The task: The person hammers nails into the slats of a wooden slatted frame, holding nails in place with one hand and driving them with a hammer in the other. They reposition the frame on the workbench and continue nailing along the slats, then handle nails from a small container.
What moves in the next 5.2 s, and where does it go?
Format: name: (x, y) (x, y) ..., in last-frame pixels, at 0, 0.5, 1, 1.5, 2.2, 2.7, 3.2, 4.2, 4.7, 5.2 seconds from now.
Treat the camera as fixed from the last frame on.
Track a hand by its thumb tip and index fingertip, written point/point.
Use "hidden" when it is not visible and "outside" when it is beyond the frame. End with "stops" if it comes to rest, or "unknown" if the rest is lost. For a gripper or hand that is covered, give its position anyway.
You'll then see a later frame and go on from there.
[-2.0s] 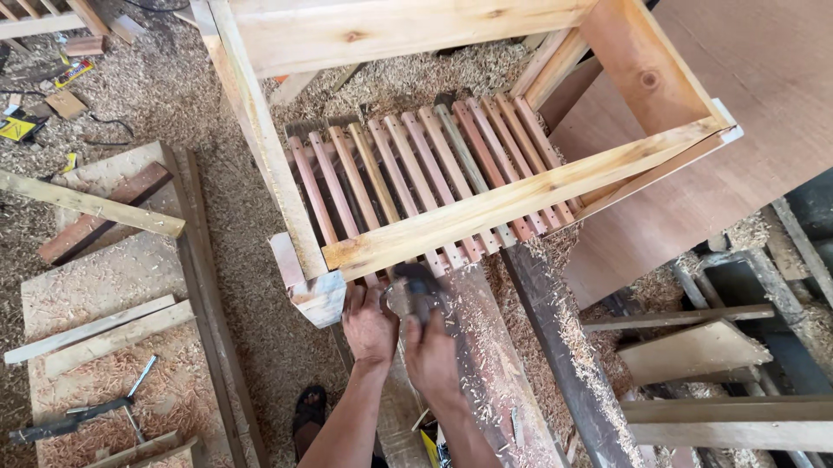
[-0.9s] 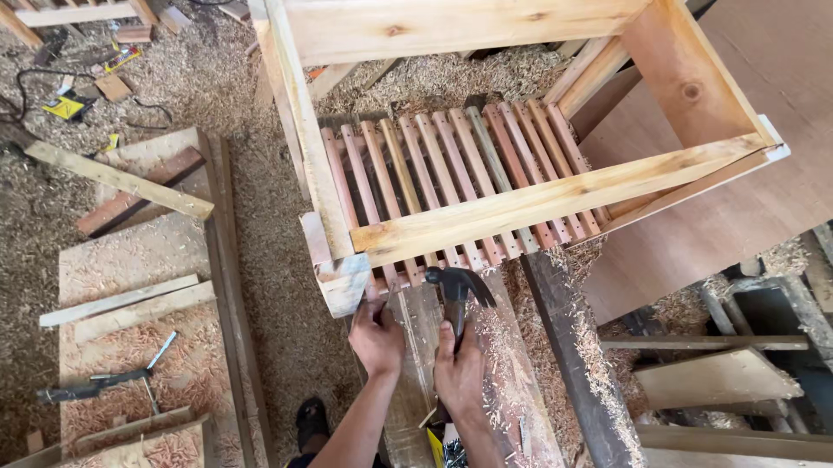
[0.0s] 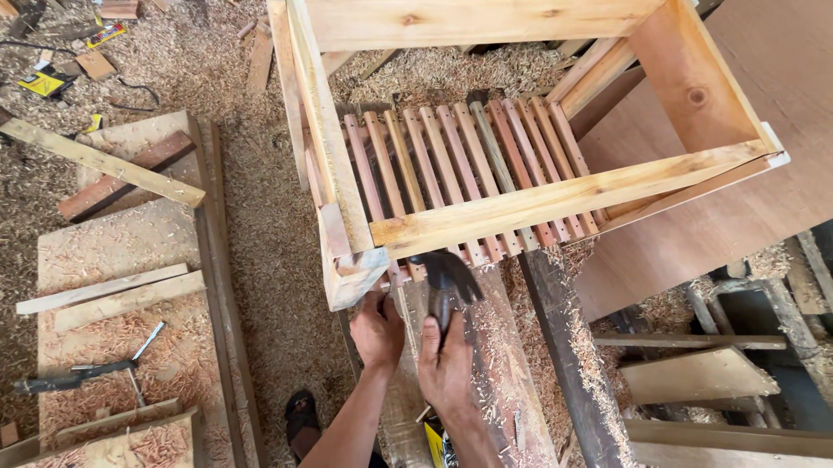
claw hammer with dark handle: (440, 299) (432, 301) (443, 299) (424, 287) (401, 299) (424, 305) (410, 297) (428, 302) (399, 294) (395, 286)
left hand: (388, 293)/(388, 292) (384, 295)/(389, 297) (386, 292)/(390, 298) (385, 286)/(385, 287) (366, 296)/(367, 296) (363, 298)/(363, 292) (363, 298)/(364, 294) (365, 297)/(367, 291) (365, 292)/(366, 292) (363, 280)/(363, 284)
right hand: (429, 319)/(435, 318) (423, 317)/(432, 312) (426, 310)/(435, 313) (412, 301)/(426, 298) (397, 314)/(413, 309) (415, 325)/(424, 326) (405, 316)/(410, 325) (407, 312)/(413, 311) (393, 313)/(407, 311) (384, 296)/(401, 291)

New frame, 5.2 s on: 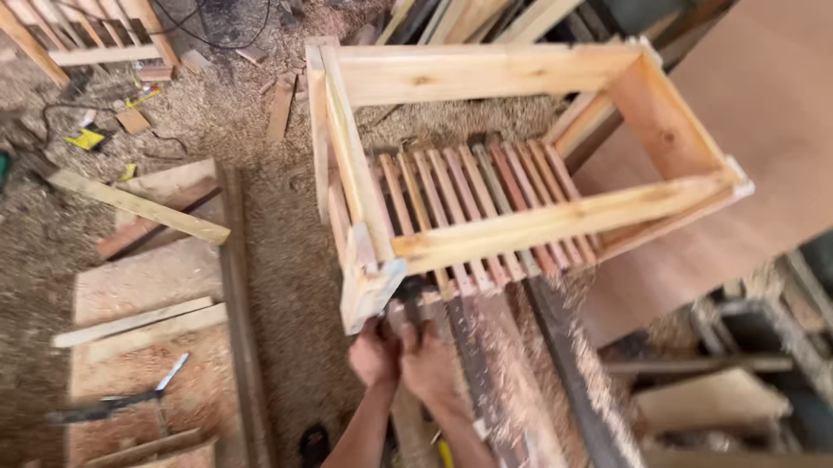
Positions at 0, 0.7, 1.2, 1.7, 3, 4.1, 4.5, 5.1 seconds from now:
claw hammer with dark handle: (411, 309) outside outside outside outside outside outside outside
small yellow cardboard box of nails: (446, 455) (446, 455) (474, 458) (473, 459) outside stops
left hand: (382, 305)/(381, 308) (467, 438)/(468, 440) outside outside/(458, 442) (479, 403)/(485, 390) (419, 285)/(442, 251) (468, 273)/(490, 250) (441, 274)/(457, 245)
right hand: (401, 318)/(416, 314) outside outside outside (486, 444)/(489, 422) (450, 248)/(458, 255) (500, 235)/(504, 240) (460, 311)/(470, 312)

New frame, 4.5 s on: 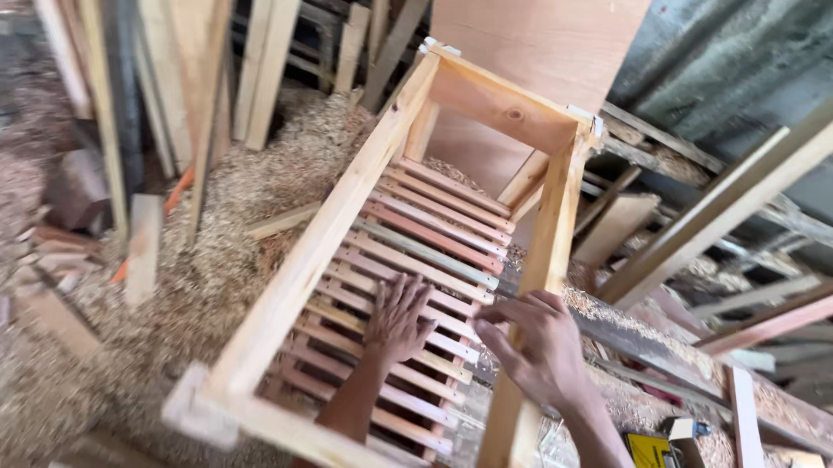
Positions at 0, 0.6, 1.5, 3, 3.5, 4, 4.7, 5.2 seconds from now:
claw hammer with dark handle: (690, 448) (690, 448) (690, 448) (690, 448) (690, 448) outside (705, 397) (530, 291)
left hand: (437, 325)/(430, 286) (417, 346)/(404, 310) (409, 346)/(390, 313) (381, 393)/(354, 374) outside/(468, 465) (620, 399)/(610, 380) (635, 349)/(626, 326) (433, 210)/(421, 211)
right hand: (485, 328)/(484, 320) (463, 363)/(462, 347) (427, 228)/(447, 185) (501, 374)/(492, 355) (602, 385)/(581, 369) (661, 411)/(650, 404) (667, 406)/(671, 396) (519, 315)/(512, 303)

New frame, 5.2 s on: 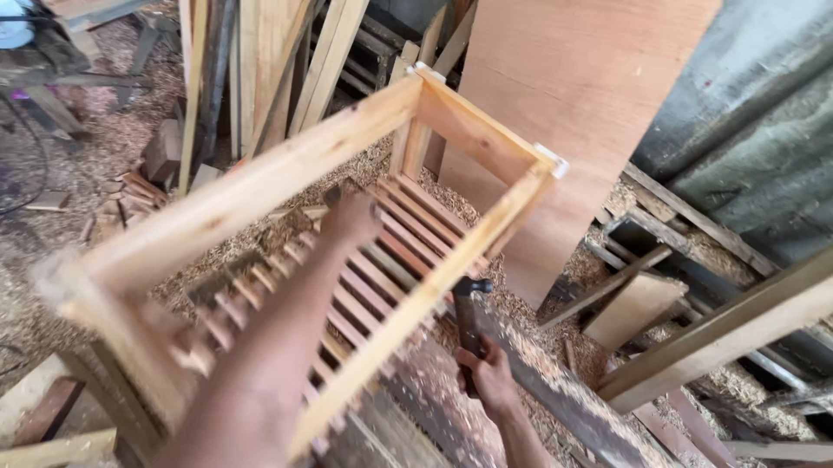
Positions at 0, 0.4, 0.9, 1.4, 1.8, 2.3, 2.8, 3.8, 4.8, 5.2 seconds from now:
claw hammer with dark handle: (466, 325) (437, 235) (421, 196) (406, 191) (398, 201) (390, 192) (389, 193) (398, 197) (389, 185) (395, 182)
left hand: (381, 213)/(374, 213) (400, 265)/(387, 240) (402, 273)/(388, 248) (394, 288)/(380, 255) (390, 293)/(380, 269) (389, 303)/(381, 272) (389, 298)/(378, 267) (393, 294)/(382, 265) (380, 291)/(367, 261) (386, 298)/(372, 269)
right hand: (459, 352)/(462, 340) (434, 259)/(452, 238) (405, 223)/(426, 211) (389, 212)/(394, 217) (383, 208)/(385, 213) (361, 189)/(383, 203) (360, 190)/(376, 197) (386, 206)/(383, 205) (335, 190)/(355, 184) (368, 183)/(375, 188)

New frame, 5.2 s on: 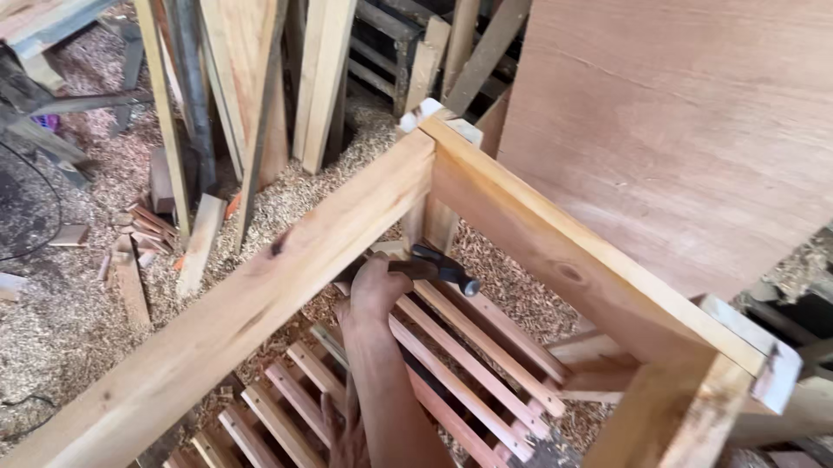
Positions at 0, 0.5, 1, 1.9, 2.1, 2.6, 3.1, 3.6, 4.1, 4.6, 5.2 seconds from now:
claw hammer with dark handle: (411, 269) (410, 289) (419, 294) (430, 292) (427, 282) (433, 275) (428, 280) (462, 290) (434, 275) (462, 324) (419, 288)
right hand: (374, 256)/(390, 252) (393, 319)/(412, 286) (431, 327)/(436, 302) (413, 300)/(418, 288) (409, 301)/(429, 276) (416, 291)/(440, 258) (415, 286)/(428, 259) (447, 301)/(451, 292) (419, 288)/(435, 255) (452, 319)/(446, 315) (395, 264)/(428, 263)

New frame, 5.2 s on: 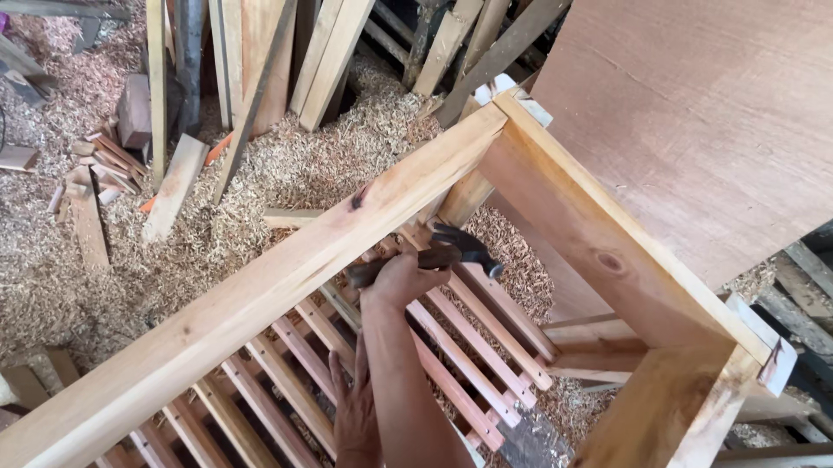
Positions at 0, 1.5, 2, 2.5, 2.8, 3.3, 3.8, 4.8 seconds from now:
claw hammer with dark handle: (427, 260) (463, 346) (465, 449) outside outside outside (497, 373) (436, 252)
left hand: (405, 384)/(399, 342) (410, 376)/(392, 327) (409, 361)/(397, 317) (406, 380)/(398, 328) (402, 406)/(407, 367) outside (312, 341)/(353, 224) (354, 264)/(366, 181)
right hand: (408, 234)/(436, 237) (450, 354)/(464, 358) outside outside outside outside (478, 369)/(466, 369) (414, 229)/(407, 230)

